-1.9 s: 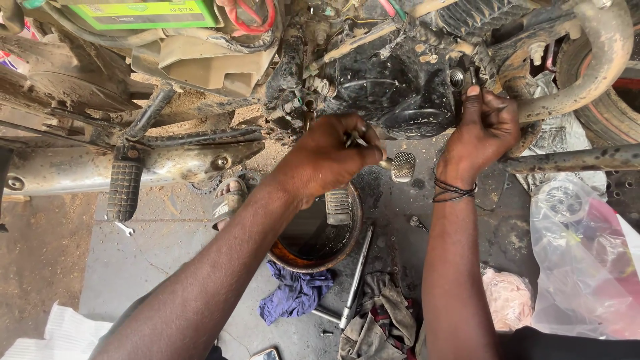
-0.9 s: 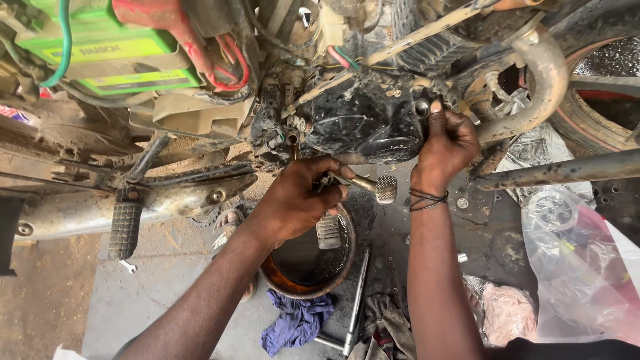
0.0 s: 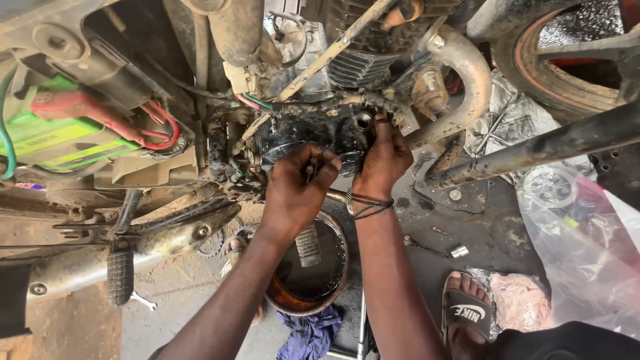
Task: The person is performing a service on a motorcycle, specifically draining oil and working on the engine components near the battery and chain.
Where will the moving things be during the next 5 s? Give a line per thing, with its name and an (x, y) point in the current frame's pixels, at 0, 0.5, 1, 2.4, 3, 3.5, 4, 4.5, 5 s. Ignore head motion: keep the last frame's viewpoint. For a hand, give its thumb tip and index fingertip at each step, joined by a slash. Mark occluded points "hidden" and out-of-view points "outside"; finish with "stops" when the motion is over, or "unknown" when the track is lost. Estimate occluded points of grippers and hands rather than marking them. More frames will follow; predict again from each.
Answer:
handful of metal bolts: (311, 170) (331, 139) hidden (325, 160) (322, 143) hidden hidden hidden hidden
left hand: (335, 167)/(335, 168) (356, 135)/(347, 128) (353, 120)/(338, 123) (322, 133)/(330, 147) (335, 151)/(343, 152) (340, 105)/(349, 136) (336, 104)/(333, 145) (344, 117)/(347, 89) (343, 114)/(345, 86)
right hand: (381, 117)/(379, 118) (411, 151)/(417, 142) (411, 120)/(416, 107) (394, 122)/(408, 109) (391, 124)/(404, 110) (404, 112)/(407, 97) (398, 110)/(398, 94) (392, 109)/(396, 96) (390, 119)/(400, 100)

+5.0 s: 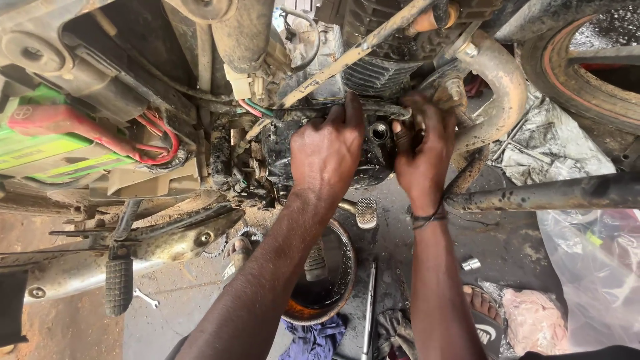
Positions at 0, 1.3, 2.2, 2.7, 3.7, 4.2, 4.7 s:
long steel bolt: hidden hidden hidden hidden (335, 197) (368, 188) (347, 133)
left hand: (343, 122)/(345, 90) (332, 125)/(334, 97) (339, 123)/(338, 105) (343, 123)/(342, 106) (318, 155)/(331, 149) (326, 157)/(341, 171) (319, 125)/(311, 127)
right hand: (396, 126)/(406, 106) (392, 145)/(400, 138) (393, 141)/(396, 130) (394, 129)/(399, 134) (344, 202)/(338, 179) (376, 184)/(369, 176) (354, 145)/(356, 133)

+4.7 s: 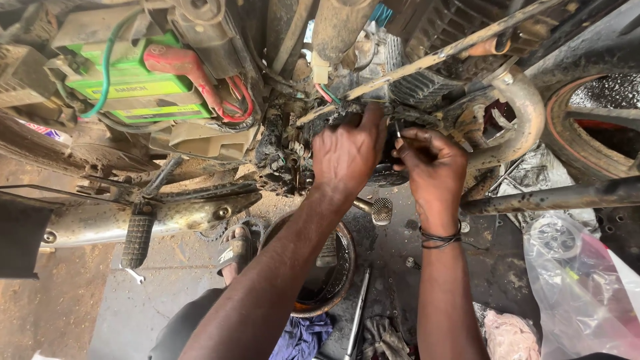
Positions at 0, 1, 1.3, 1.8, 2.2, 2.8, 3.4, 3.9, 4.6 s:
long steel bolt: (398, 131) (382, 121) (389, 120) (389, 121) (386, 119) hidden hidden (401, 201) (392, 202)
left hand: (376, 120)/(367, 120) (360, 124)/(369, 97) (361, 121)/(367, 104) (364, 122)/(370, 103) (360, 119)/(368, 100) (357, 113)/(368, 101) (375, 143)/(370, 109) (398, 194)/(406, 198) (390, 214)/(385, 218)
right hand: (401, 143)/(405, 132) (385, 128)/(389, 125) (392, 124)/(396, 124) (388, 128)/(395, 132) (387, 122)/(399, 124) (395, 128)/(414, 130) (413, 191)/(415, 201) (396, 222)/(401, 208) (400, 214)/(399, 196)

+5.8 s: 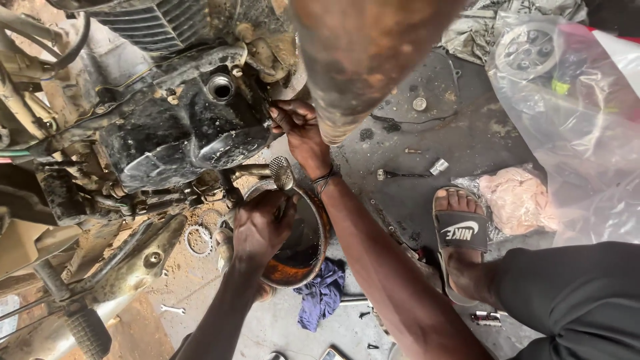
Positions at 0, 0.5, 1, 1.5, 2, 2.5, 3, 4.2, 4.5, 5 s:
long steel bolt: hidden hidden (254, 185) (255, 177) (281, 87) (260, 67) (265, 67) (273, 109) hidden hidden
left hand: (292, 199)/(287, 203) (294, 208)/(301, 195) (254, 184)/(249, 165) (233, 171)/(241, 165) (265, 180)/(270, 179) (270, 187)/(273, 180) (273, 190)/(275, 182) (249, 183)/(253, 182) (268, 185)/(266, 193) (274, 179)/(269, 196)
right hand: (275, 113)/(277, 105) (282, 95)/(279, 107) (267, 204)/(254, 185) (269, 181)/(264, 172) (281, 102)/(279, 80) (270, 78)/(266, 61) (270, 73)/(272, 70) (286, 119)/(286, 116) (277, 122)/(281, 123) (265, 112)/(269, 105)

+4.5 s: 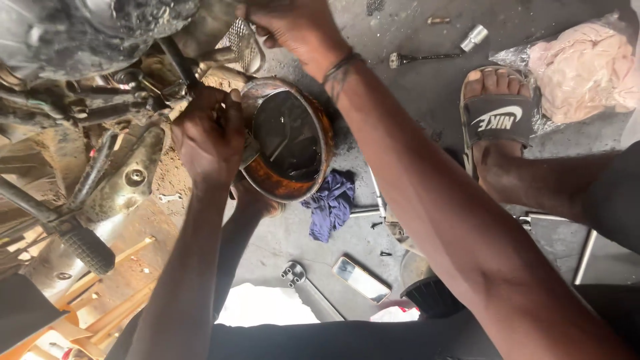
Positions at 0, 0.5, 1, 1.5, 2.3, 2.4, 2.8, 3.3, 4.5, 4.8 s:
handful of metal bolts: hidden hidden hidden hidden hidden hidden (181, 109) hidden (103, 131) (81, 134)
long steel bolt: hidden hidden hidden hidden hidden hidden hidden hidden (17, 85) outside
left hand: (236, 94)/(235, 105) (242, 85)/(242, 113) (228, 72)/(235, 92) (232, 84)/(207, 71) (171, 109)/(133, 95) (170, 112)/(143, 93) (182, 110)/(166, 94) (151, 118)/(140, 105) (49, 122)/(84, 101) (30, 124)/(53, 108)
right hand: (242, 8)/(248, 11) outside unknown

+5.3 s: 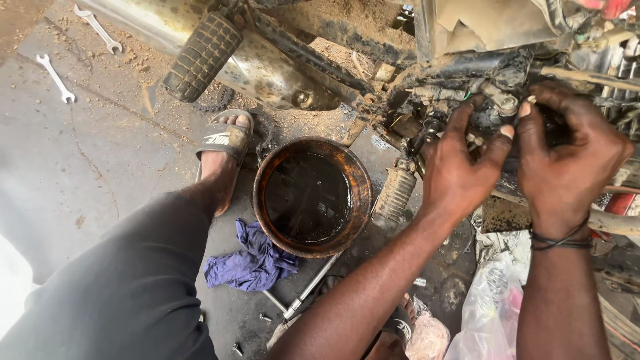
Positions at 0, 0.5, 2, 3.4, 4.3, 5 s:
left hand: (507, 130)/(475, 96) (493, 136)/(461, 94) (492, 134)/(478, 95) (497, 148)/(470, 91) (495, 151)/(475, 90) (492, 153)/(477, 95)
right hand: (541, 115)/(542, 94) (530, 89)/(532, 73) (534, 76)/(539, 96) (523, 85)/(530, 81) (530, 84)/(537, 89) (527, 87)/(543, 91)

